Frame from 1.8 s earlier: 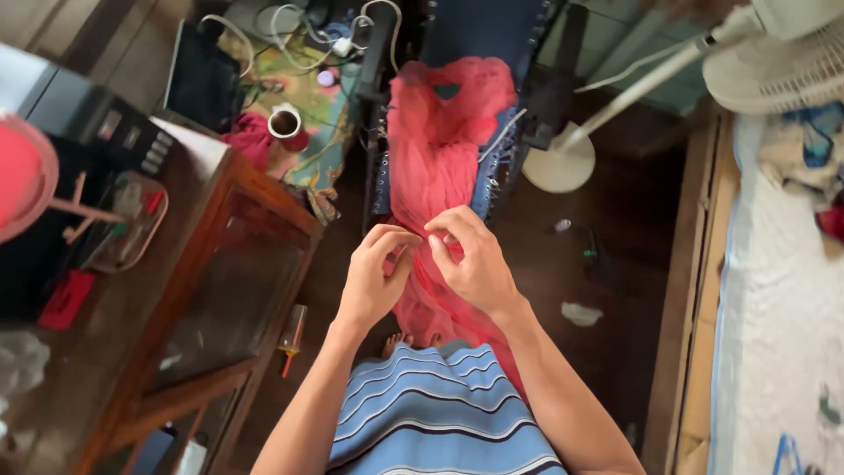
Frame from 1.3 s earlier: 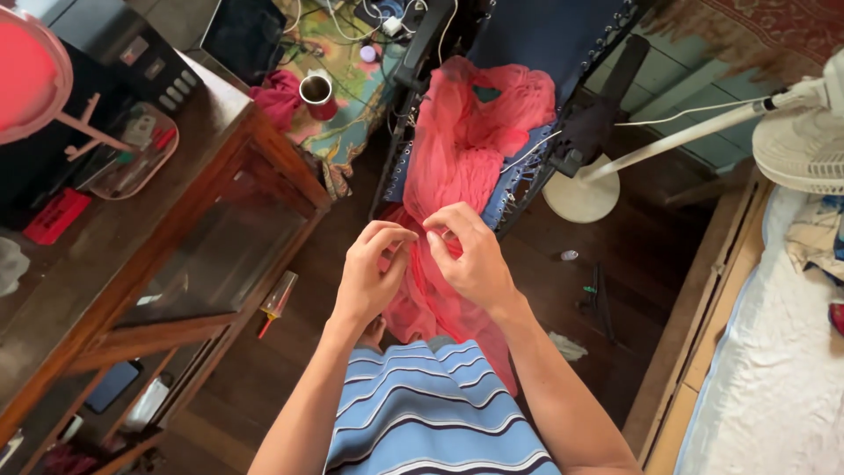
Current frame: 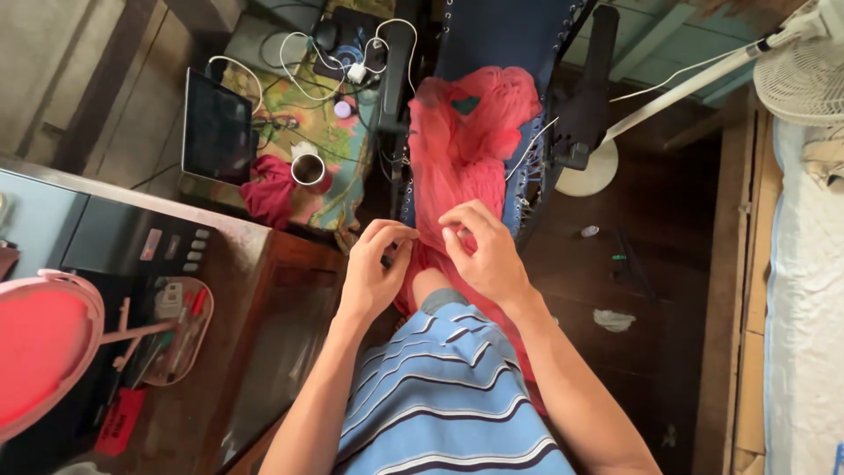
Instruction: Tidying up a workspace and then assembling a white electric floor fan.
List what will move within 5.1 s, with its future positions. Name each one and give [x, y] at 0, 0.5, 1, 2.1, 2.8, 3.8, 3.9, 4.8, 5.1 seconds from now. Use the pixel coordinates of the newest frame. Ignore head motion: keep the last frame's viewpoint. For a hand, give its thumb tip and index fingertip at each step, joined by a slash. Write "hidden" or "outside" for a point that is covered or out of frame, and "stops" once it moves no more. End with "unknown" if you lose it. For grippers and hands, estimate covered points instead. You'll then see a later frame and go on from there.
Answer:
white fan power cord with plug: [531, 145] [531, 145] [531, 145] outside outside stops
left hand: [410, 242]/[415, 234] [396, 195]/[402, 187] [392, 88]/[397, 81] [364, 35]/[355, 9] [371, 35]/[358, 7] [366, 31]/[356, 5] stops
right hand: [448, 232]/[443, 220] [432, 186]/[427, 175] [427, 77]/[423, 69] [372, 3]/outside [365, 8]/[361, 7] [362, 9]/[364, 8] [362, 5]/[360, 1] [365, 9]/[360, 7] [364, 10]/[361, 9]

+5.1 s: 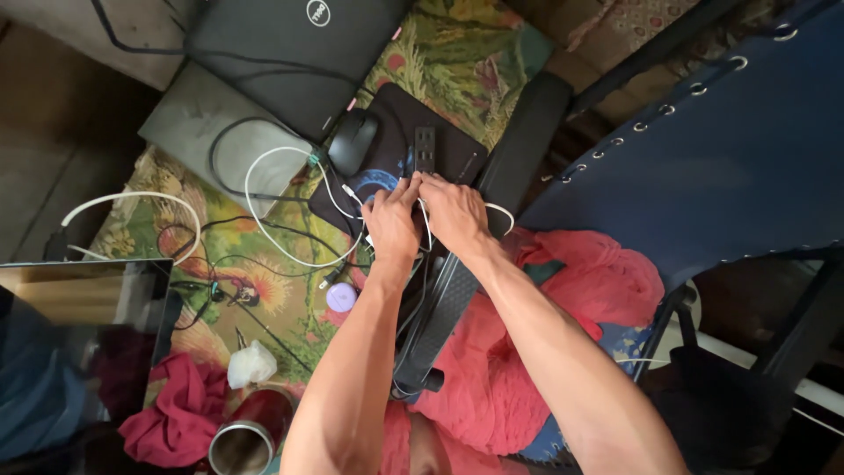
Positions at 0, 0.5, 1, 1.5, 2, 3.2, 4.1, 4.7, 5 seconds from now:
white fan power cord with plug: [508, 215] [507, 216] [509, 223] [504, 201] [531, 326] outside outside outside outside
left hand: [416, 209]/[417, 174] [418, 215]/[416, 171] [424, 218]/[416, 170] [409, 219]/[412, 176] [435, 292]/[443, 272] outside outside outside outside
right hand: [426, 196]/[421, 190] [421, 196]/[424, 188] [432, 197]/[430, 190] [501, 204]/[505, 193] [561, 292]/[546, 290] outside outside outside [503, 450]/[516, 433]

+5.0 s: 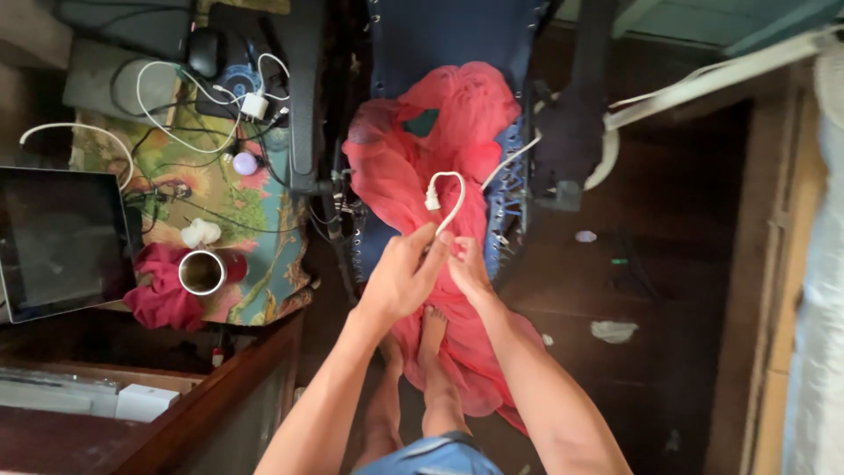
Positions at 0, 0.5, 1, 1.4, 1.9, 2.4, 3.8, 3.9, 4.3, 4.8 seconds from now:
pink mesh fabric: [429, 211] [429, 211] [432, 202] [436, 201] [436, 217] [444, 223] [533, 309] [541, 318] [524, 339] [506, 320]
white fan power cord with plug: [458, 202] [424, 168] [415, 164] [412, 169] [405, 169] [414, 187] [456, 231] [455, 235] [471, 247] [512, 240]
left hand: [446, 236]/[429, 254] [418, 193]/[411, 213] [408, 190]/[404, 209] [404, 194]/[393, 214] [399, 194]/[402, 203] [404, 214]/[407, 222] [433, 287]/[451, 232] [451, 300]/[447, 209] [463, 268]/[470, 248] [488, 277]/[502, 285]
right hand: [448, 252]/[457, 238] [445, 227]/[482, 215] [422, 229]/[476, 211] [422, 222]/[432, 225] [454, 256]/[436, 242] [435, 264]/[431, 247] [638, 380]/[674, 322] [649, 410]/[691, 355] [608, 447]/[604, 421] [522, 379]/[535, 314]

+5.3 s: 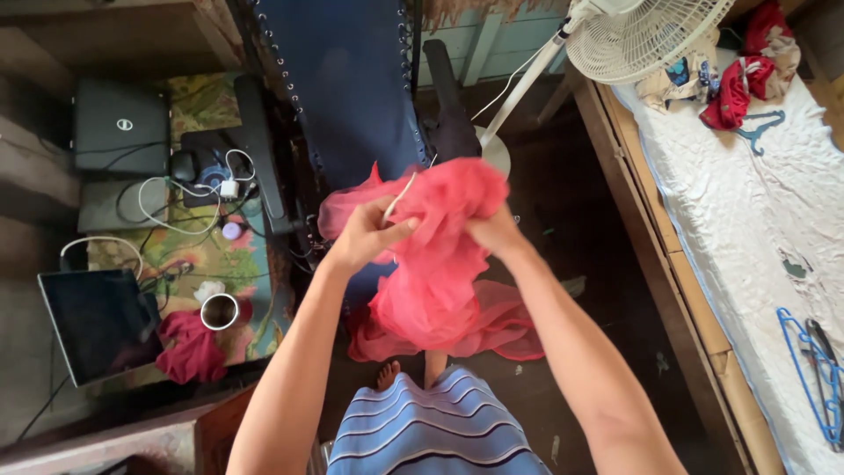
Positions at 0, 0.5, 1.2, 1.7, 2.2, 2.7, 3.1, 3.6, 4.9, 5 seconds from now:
pink mesh fabric: [438, 251] [478, 209] [497, 238] [457, 234] [453, 234] [537, 179] [601, 188] [529, 285] [444, 310] [444, 310]
white fan power cord with plug: [400, 195] [359, 203] [382, 188] [403, 175] [398, 185] [383, 166] [381, 166] [391, 186] [444, 256] [445, 264]
left hand: [414, 225]/[415, 216] [412, 258]/[373, 198] [424, 230]/[417, 205] [438, 201]/[446, 180] [421, 223]/[409, 163] [390, 223]/[389, 195] [375, 193]/[381, 207] [372, 130]/[384, 157] [444, 230]/[463, 224] [447, 241]/[467, 233]
right hand: [451, 216]/[454, 185] [553, 157]/[549, 105] [570, 237]/[573, 167] [470, 258]/[469, 191] [491, 202]/[507, 155] [590, 143]/[604, 104] [598, 205]/[599, 171] [589, 280]/[577, 252] [488, 270]/[484, 258] [491, 268]/[488, 257]

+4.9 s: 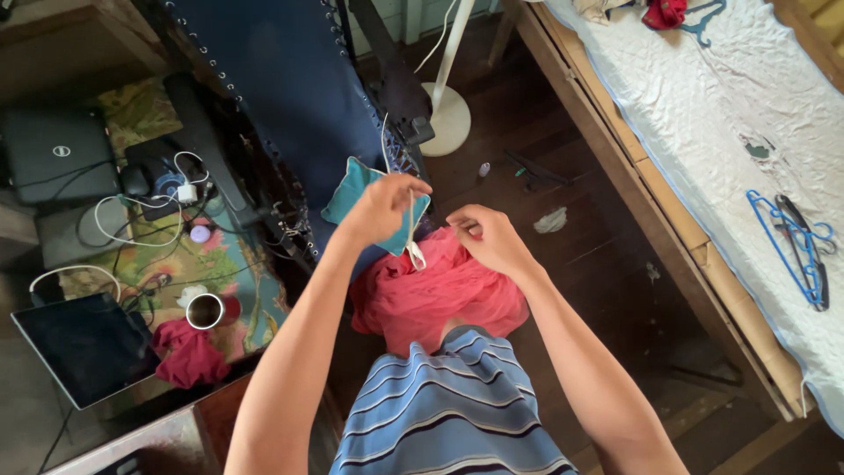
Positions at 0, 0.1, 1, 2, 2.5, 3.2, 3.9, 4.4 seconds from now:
white fan power cord with plug: [411, 224] [414, 233] [498, 232] [464, 165] [453, 81] outside outside outside
left hand: [407, 198]/[424, 189] [411, 209]/[430, 197] [494, 176]/[507, 156] [454, 125]/[455, 99] [446, 21]/outside outside outside outside
right hand: [458, 231]/[452, 219] [460, 229]/[455, 219] [555, 182]/[546, 178] [527, 117]/[518, 115] [477, 32]/[467, 17] outside/[415, 16] outside outside

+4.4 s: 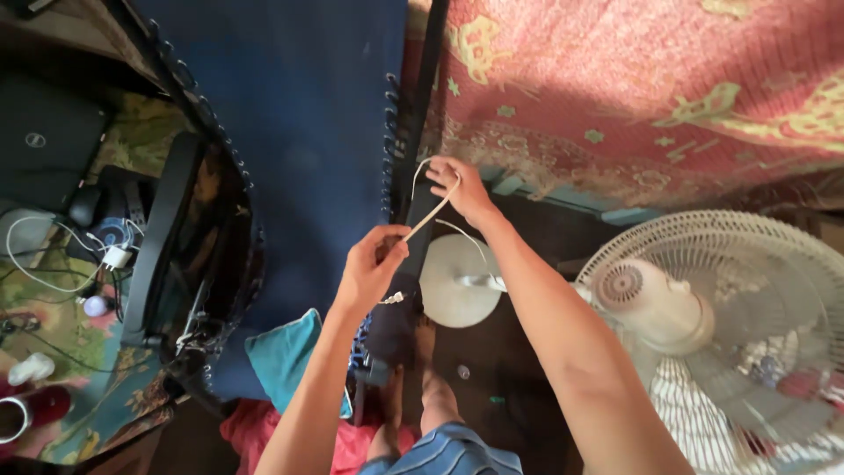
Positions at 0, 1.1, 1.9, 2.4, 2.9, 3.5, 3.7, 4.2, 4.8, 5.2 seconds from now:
white fan power cord with plug: [433, 212] [520, 213] [682, 342] [580, 365] [538, 333] [514, 319] [511, 319] [517, 299] [503, 278] [491, 264]
left hand: [404, 246]/[407, 234] [454, 237]/[462, 230] [580, 349]/[584, 344] [508, 328]/[505, 319] [486, 286]/[488, 278] [477, 259]/[469, 232] [477, 257]/[470, 233] [476, 237]/[486, 227] [482, 212]/[501, 206] [478, 201]/[498, 195]
right hand: [442, 165]/[432, 159] [533, 160]/[528, 140] outside [685, 384]/[680, 379] [598, 356]/[599, 347] [571, 323]/[570, 307] [561, 321]/[561, 302] [578, 305]/[579, 293] [572, 194]/[565, 172] [549, 193]/[548, 190]

